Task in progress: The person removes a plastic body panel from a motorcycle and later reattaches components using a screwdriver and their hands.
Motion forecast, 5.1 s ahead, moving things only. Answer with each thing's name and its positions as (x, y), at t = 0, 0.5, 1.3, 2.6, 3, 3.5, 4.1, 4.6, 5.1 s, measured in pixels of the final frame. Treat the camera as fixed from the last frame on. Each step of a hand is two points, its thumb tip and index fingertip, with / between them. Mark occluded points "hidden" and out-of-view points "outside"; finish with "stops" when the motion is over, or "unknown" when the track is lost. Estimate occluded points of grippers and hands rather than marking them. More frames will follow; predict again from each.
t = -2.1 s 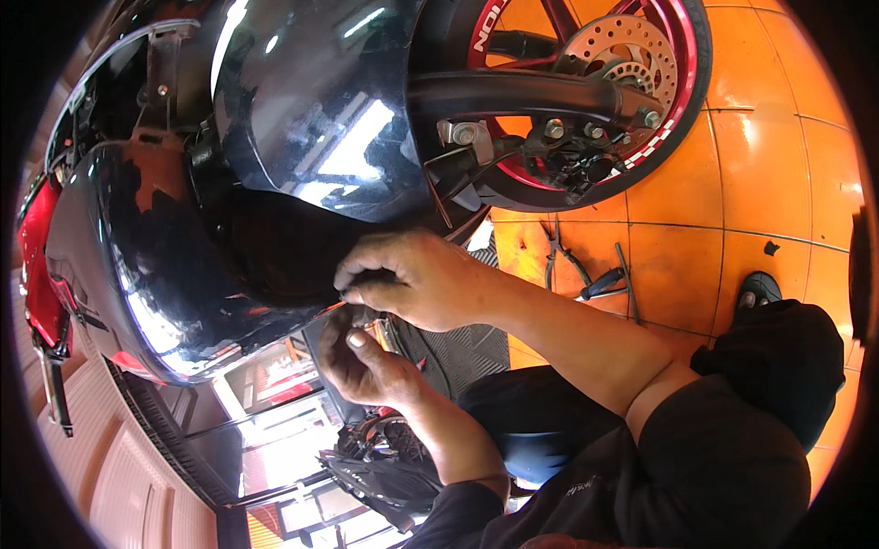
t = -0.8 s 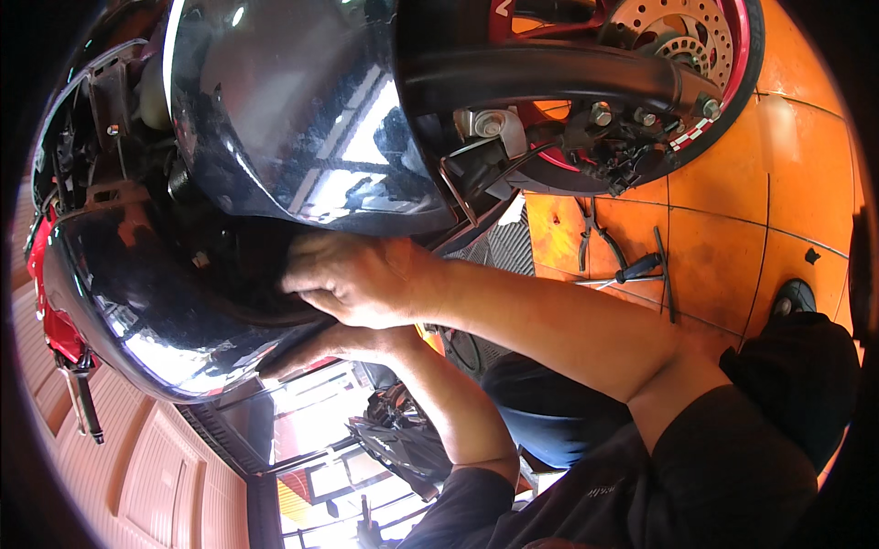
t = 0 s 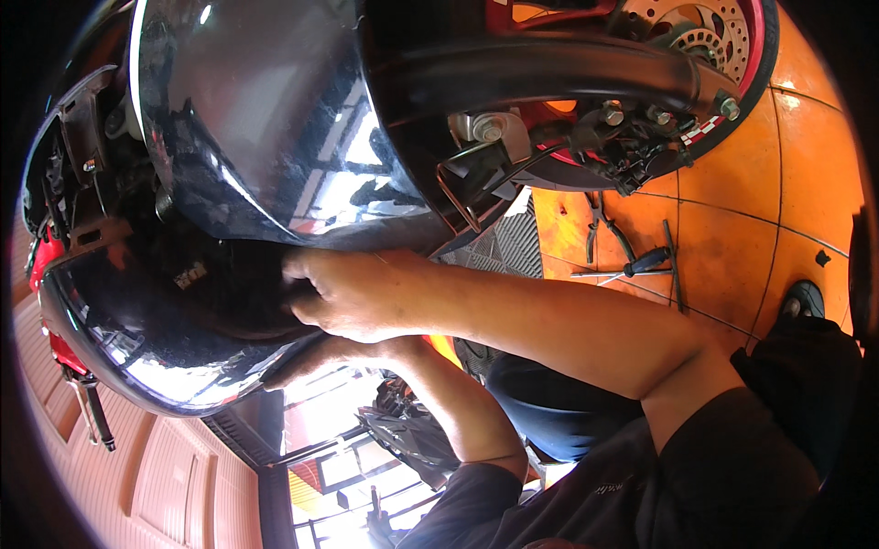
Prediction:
left hand: (321, 303)/(267, 368) (336, 275)/(267, 369) (322, 289)/(270, 374) (316, 314)/(206, 381) (320, 315)/(207, 381) (320, 312)/(238, 367) (342, 323)/(224, 363) (344, 322)/(229, 371) (332, 312)/(252, 371)
right hand: (310, 311)/(304, 284) (304, 298)/(308, 275) (321, 302)/(315, 291) (324, 297)/(304, 273) (335, 287)/(321, 271) (329, 310)/(314, 292) (343, 310)/(333, 293) (302, 304)/(289, 289) (296, 304)/(287, 285)

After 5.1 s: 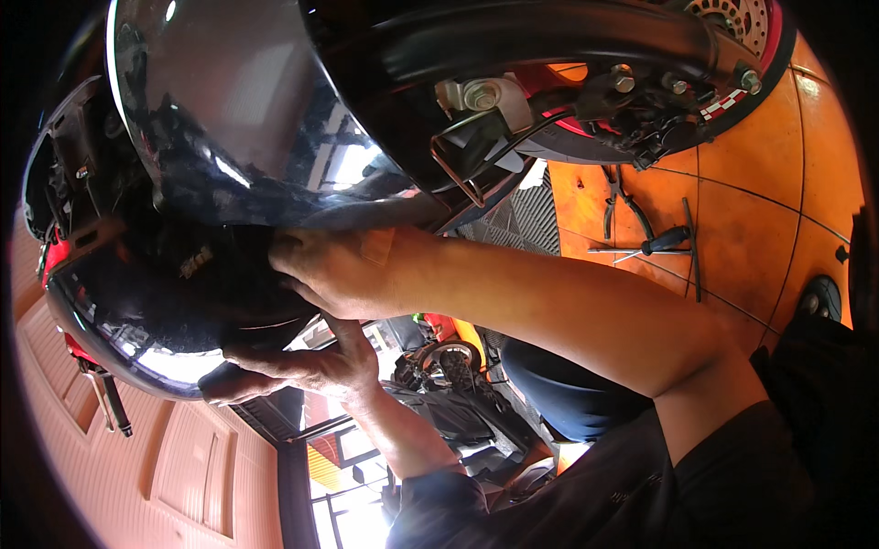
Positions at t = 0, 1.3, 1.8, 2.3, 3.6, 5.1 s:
left hand: (337, 292)/(253, 355) (356, 301)/(250, 358) (329, 290)/(219, 349) (330, 290)/(228, 348) (461, 246)/(458, 235) (437, 101)/(437, 94)
right hand: (299, 285)/(291, 266) (309, 289)/(296, 276) (312, 274)/(304, 261) (311, 295)/(296, 280) (492, 164)/(504, 134) (670, 216)/(670, 162)

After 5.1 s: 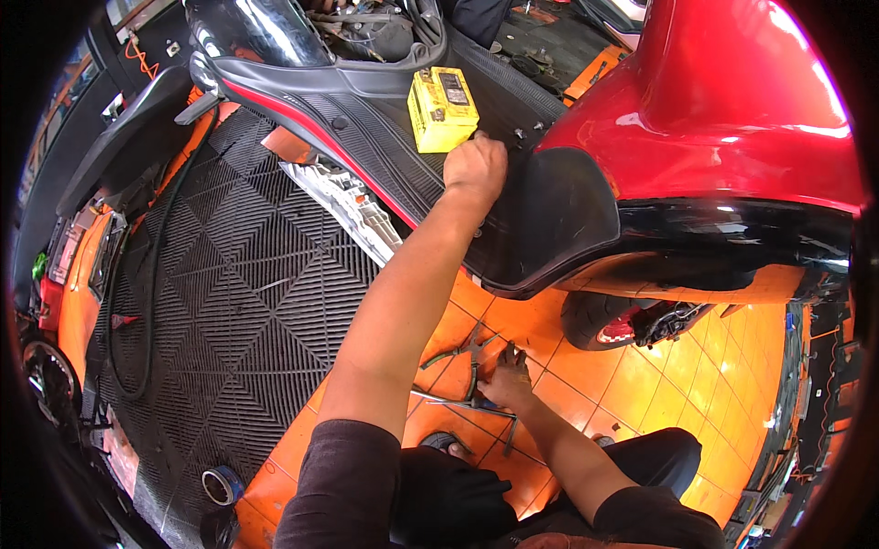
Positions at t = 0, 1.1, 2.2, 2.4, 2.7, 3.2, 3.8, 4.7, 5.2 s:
small metal screw: hidden hidden hidden hidden hidden (432, 314) (430, 255) hidden hidden
left hand: (493, 160)/(489, 154) (508, 171)/(509, 151) (561, 104)/(555, 103) (550, 97)/(545, 94) (431, 260)/(444, 257) (421, 311)/(434, 314) (439, 257)/(432, 246) (513, 151)/(516, 147) (507, 146)/(507, 138)
right hand: (481, 385)/(504, 348) (479, 390)/(505, 358) (477, 395)/(500, 359) (482, 395)/(500, 352) (494, 373)/(502, 350) (491, 380)/(497, 362) (486, 391)/(496, 361) (501, 400)/(498, 369) (492, 393)/(494, 365)

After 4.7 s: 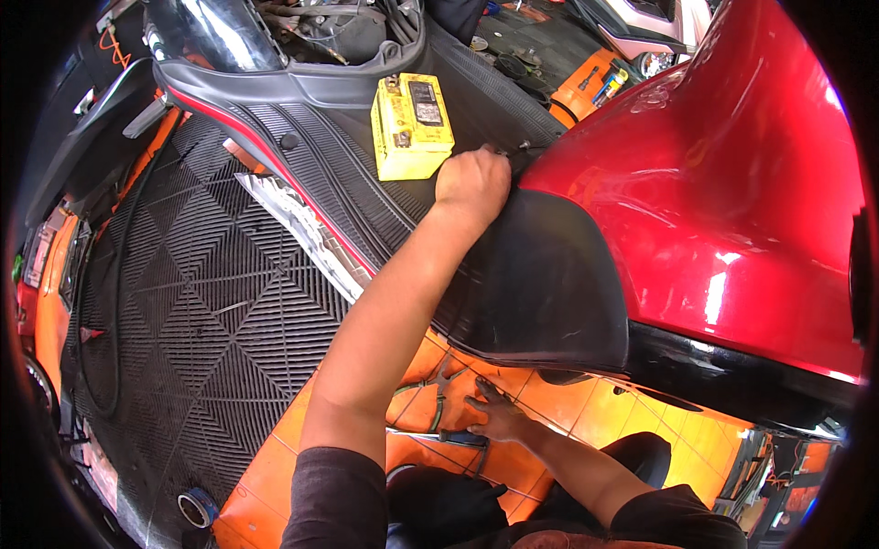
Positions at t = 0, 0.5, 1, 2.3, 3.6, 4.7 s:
blue-handled screwdriver: (450, 436) (450, 436) (445, 432) (600, 419) (652, 390) (650, 378)
small metal screw: hidden hidden (421, 352) (517, 381) hidden hidden
left hand: (492, 174)/(495, 167) (485, 179)/(485, 167) (404, 357)/(419, 349) (513, 381)/(516, 384) (624, 392)/(619, 351) (598, 354)/(607, 337)
right hand: (470, 430)/(466, 397) (461, 423)/(462, 393) (463, 441)/(453, 422) (590, 435)/(592, 416) (650, 401)/(636, 376) (649, 387)/(626, 372)

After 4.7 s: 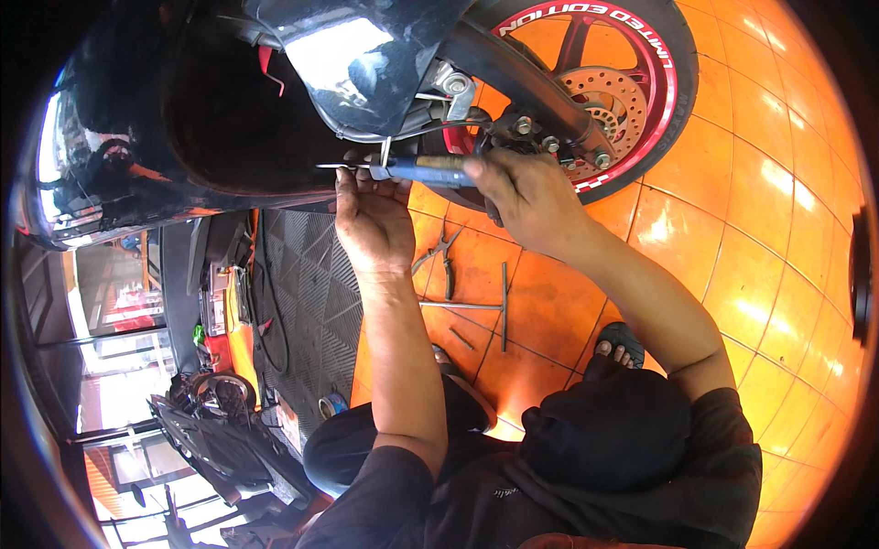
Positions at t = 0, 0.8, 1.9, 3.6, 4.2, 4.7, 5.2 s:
blue-handled screwdriver: (401, 169) (386, 182) (389, 175) (516, 296) (487, 307) (471, 340) hidden
long-nose pliers: (444, 246) (444, 246) (444, 246) (434, 249) (418, 278) (427, 320) (396, 338)
metal T-handle wrench: (470, 306) (470, 306) (470, 306) (470, 306) (474, 300) (466, 331) (491, 300)
left hand: (338, 178)/(355, 158) (338, 165)/(342, 153) (306, 198)/(314, 189) (394, 277)/(385, 252) (396, 277)/(398, 266) (389, 324)/(405, 318) (366, 343)/(369, 333)
right hand: (464, 176)/(476, 169) (452, 226)/(464, 188) (437, 211)/(438, 152) (533, 299)/(524, 283) (498, 317)/(502, 310) (470, 344)/(479, 333) (520, 293)/(529, 286)

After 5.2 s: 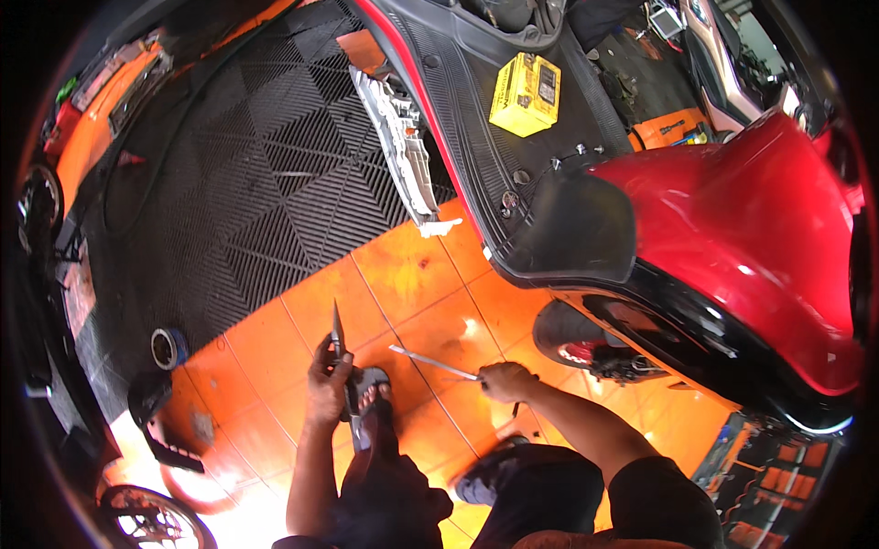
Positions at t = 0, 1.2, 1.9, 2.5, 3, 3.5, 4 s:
blue-handled screwdriver: hidden outside (788, 417) (820, 314) (794, 217) (677, 198) (592, 196)
long-nose pliers: (339, 346) outside (740, 433) (767, 302) (747, 245) (671, 225) (598, 212)
metal T-handle wrench: (450, 369) outside (802, 466) (829, 301) (801, 202) (682, 186) (586, 194)
left hand: (348, 359)/(337, 339) outside (789, 444)/(781, 447) (823, 313)/(813, 315) (820, 238)/(809, 236) (710, 260)/(689, 259) (685, 239)/(665, 236)
right hand: (488, 386)/(490, 381) outside (789, 473)/(783, 475) (819, 327)/(816, 328) (800, 235)/(796, 234) (687, 201)/(685, 198) (605, 197)/(593, 191)

